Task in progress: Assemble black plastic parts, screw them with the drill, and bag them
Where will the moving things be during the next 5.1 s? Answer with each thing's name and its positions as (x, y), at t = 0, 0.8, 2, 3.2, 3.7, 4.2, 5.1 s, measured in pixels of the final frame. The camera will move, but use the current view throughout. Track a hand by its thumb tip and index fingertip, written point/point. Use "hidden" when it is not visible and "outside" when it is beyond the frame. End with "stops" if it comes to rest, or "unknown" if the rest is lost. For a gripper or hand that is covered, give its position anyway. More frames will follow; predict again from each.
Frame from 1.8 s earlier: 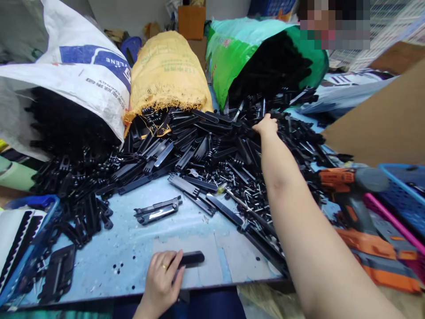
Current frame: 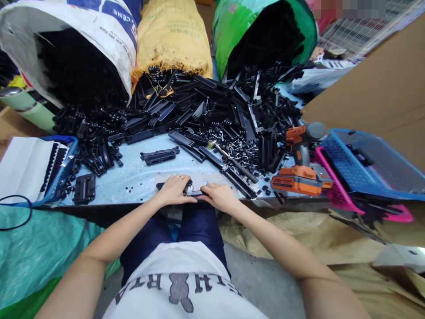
black hinged plastic bar: (175, 185) (183, 179) (183, 179) (180, 176) (182, 179) (170, 183) (188, 185)
black plastic channel bar: (198, 194) (202, 183) (201, 187) (201, 187) (201, 187) (201, 187) (191, 190)
left hand: (194, 195)/(191, 182) (217, 148)/(220, 146) (152, 182)/(156, 180) (168, 169)/(169, 167) (168, 173)/(171, 172) (175, 188)/(170, 190) (189, 195)/(188, 181)
right hand: (199, 197)/(203, 194) (204, 192)/(205, 187) (223, 148)/(223, 149) (200, 175)/(197, 175) (197, 177)/(195, 176) (169, 179)/(163, 171) (197, 190)/(192, 180)

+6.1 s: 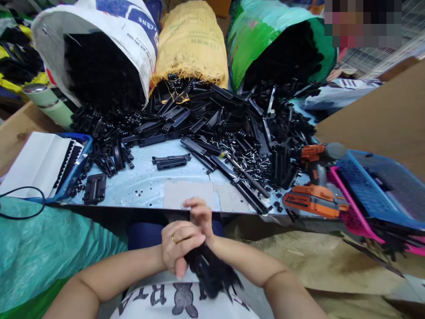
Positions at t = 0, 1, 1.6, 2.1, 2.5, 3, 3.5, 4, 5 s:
black hinged plastic bar: (189, 241) (176, 160) stops
black plastic channel bar: (209, 266) (175, 164) stops
black slotted plastic bar: hidden (207, 163) (204, 185) (208, 172) (205, 180) (183, 192) (184, 194) (187, 191) (182, 194)
thin black plastic link: hidden (111, 156) (147, 166) (188, 178) (196, 179) (171, 187) (172, 195) hidden hidden
black plastic channel bar: hidden hidden hidden hidden hidden hidden hidden (278, 114) (211, 206)
left hand: (183, 279)/(204, 241) (104, 152)/(104, 151) unknown
right hand: (208, 223)/(190, 214) (203, 159)/(208, 163) (199, 189)/(203, 179) (205, 174)/(203, 164) (203, 188)/(199, 172) (197, 184)/(196, 171) (252, 130)/(253, 121) (275, 126)/(282, 117) (212, 210)/(217, 206)

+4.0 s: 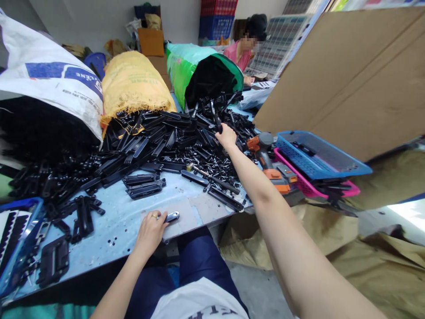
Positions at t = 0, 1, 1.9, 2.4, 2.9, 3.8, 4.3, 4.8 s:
black slotted plastic bar: (166, 218) (161, 223) (173, 214) (173, 214) (173, 214) (171, 213) (172, 213) (175, 214)
thin black plastic link: hidden hidden (163, 227) (163, 227) (163, 227) (161, 227) (164, 229) (161, 218)
black plastic channel bar: (218, 124) (192, 224) (193, 220) (197, 215) (197, 215) (197, 215) (191, 217) (187, 215)
left hand: (166, 222)/(168, 212) (186, 235)/(177, 214) (196, 191)/(198, 184) (189, 174)/(189, 174) (149, 213)/(148, 216) (155, 213)/(157, 209) (166, 219)/(165, 208) (183, 223)/(178, 209)
right hand: (218, 134)/(221, 126) (191, 230)/(196, 222) (195, 219)/(199, 212) (220, 177)/(217, 176) (191, 188)/(194, 188) (181, 213)/(181, 212) (185, 224)/(180, 207) (189, 221)/(184, 207)

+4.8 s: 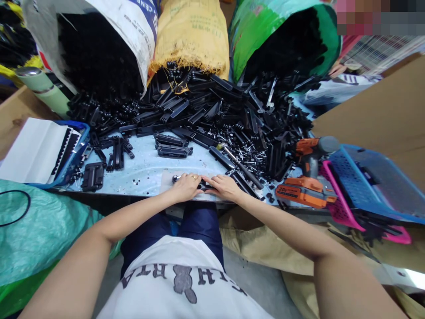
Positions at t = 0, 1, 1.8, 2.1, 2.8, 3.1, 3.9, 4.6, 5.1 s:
black slotted plastic bar: (194, 182) (175, 166) (172, 158) stops
black plastic channel bar: (205, 187) (180, 171) (171, 162) stops
black slotted plastic bar: hidden (182, 131) (186, 175) (196, 178) (183, 176) (182, 175) (234, 174) (211, 198) (389, 188)
thin black plastic link: hidden hidden (109, 151) (160, 176) (173, 177) (176, 173) (148, 186) (186, 196) hidden
left hand: (201, 192)/(200, 178) (180, 173)/(183, 165) (109, 149)/(107, 146) (165, 179)/(162, 171) (175, 179)/(178, 168) (176, 176)/(181, 166) (154, 190)/(151, 198) (186, 198)/(181, 200) (178, 178)/(176, 167)
right hand: (207, 192)/(205, 179) (180, 134)/(181, 130) (185, 179)/(184, 168) (195, 172)/(201, 161) (184, 173)/(177, 161) (183, 176)/(178, 161) (217, 179)/(218, 168) (201, 201)/(207, 192) (358, 180)/(372, 173)

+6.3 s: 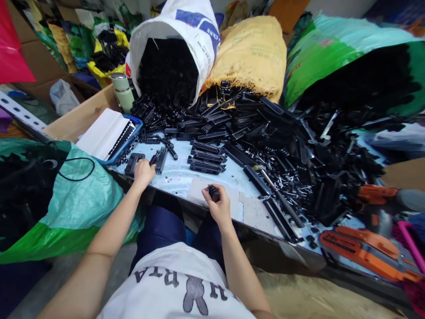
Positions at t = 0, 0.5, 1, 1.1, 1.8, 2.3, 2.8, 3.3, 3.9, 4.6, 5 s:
black slotted plastic bar: (214, 192) (211, 194) (215, 201) (216, 197) (228, 196) (221, 192) (213, 191) (209, 190) (207, 189) (204, 192) (210, 190)
thin black plastic link: (153, 160) (190, 193) (196, 197) (199, 194) (214, 183) (212, 177) hidden hidden hidden hidden hidden
black plastic channel bar: hidden hidden hidden hidden hidden hidden (335, 150) (341, 141) (230, 211) (225, 205) (228, 203)
left hand: (155, 165)/(151, 164) (194, 195)/(192, 195) (200, 201)/(197, 202) (203, 195)/(199, 196) (215, 187)/(220, 179) (211, 181)/(214, 173) (211, 189)/(220, 186) (213, 192)/(217, 183) (232, 201)/(230, 190) (223, 209)/(219, 194) (224, 202)/(223, 185)
right hand: (204, 192)/(208, 189) (201, 202)/(205, 188) (207, 210)/(209, 197) (206, 204)/(211, 192) (226, 180)/(217, 173) (221, 179)/(217, 168) (329, 155)/(333, 152) (333, 150)/(339, 147) (238, 215)/(236, 210) (231, 207)/(234, 204) (232, 205)/(235, 201)

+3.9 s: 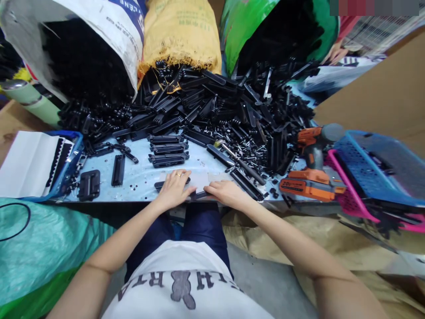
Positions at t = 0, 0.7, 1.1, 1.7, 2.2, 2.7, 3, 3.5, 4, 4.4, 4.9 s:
black slotted plastic bar: (173, 183) (172, 186) (176, 183) (181, 182) (181, 182) (181, 182) (181, 182) (181, 182) (179, 182) (185, 185) (183, 200)
thin black plastic link: hidden hidden hidden (170, 192) (170, 192) (170, 192) (170, 192) (170, 191) (171, 191) (168, 183) hidden
black plastic channel bar: (203, 194) (196, 191) (200, 187) (202, 189) (202, 189) (206, 187) (206, 187) (206, 187) (206, 187) (201, 188) (200, 202)
left hand: (196, 188)/(193, 176) (192, 197)/(186, 183) (190, 191)/(186, 174) (166, 137)/(167, 137) (226, 136)/(227, 135) (210, 136)/(211, 134) (155, 173)/(157, 169) (160, 183)/(164, 176) (161, 183)/(166, 177) (191, 195)/(190, 181) (184, 198)/(176, 199)
right hand: (206, 197)/(206, 192) (197, 193)/(201, 188) (200, 190)/(203, 184) (201, 192)/(201, 186) (201, 191)/(201, 184) (246, 155)/(246, 149) (245, 150)/(246, 145) (209, 165)/(208, 163) (195, 180)/(193, 182) (194, 193)/(190, 181) (202, 205)/(207, 201)

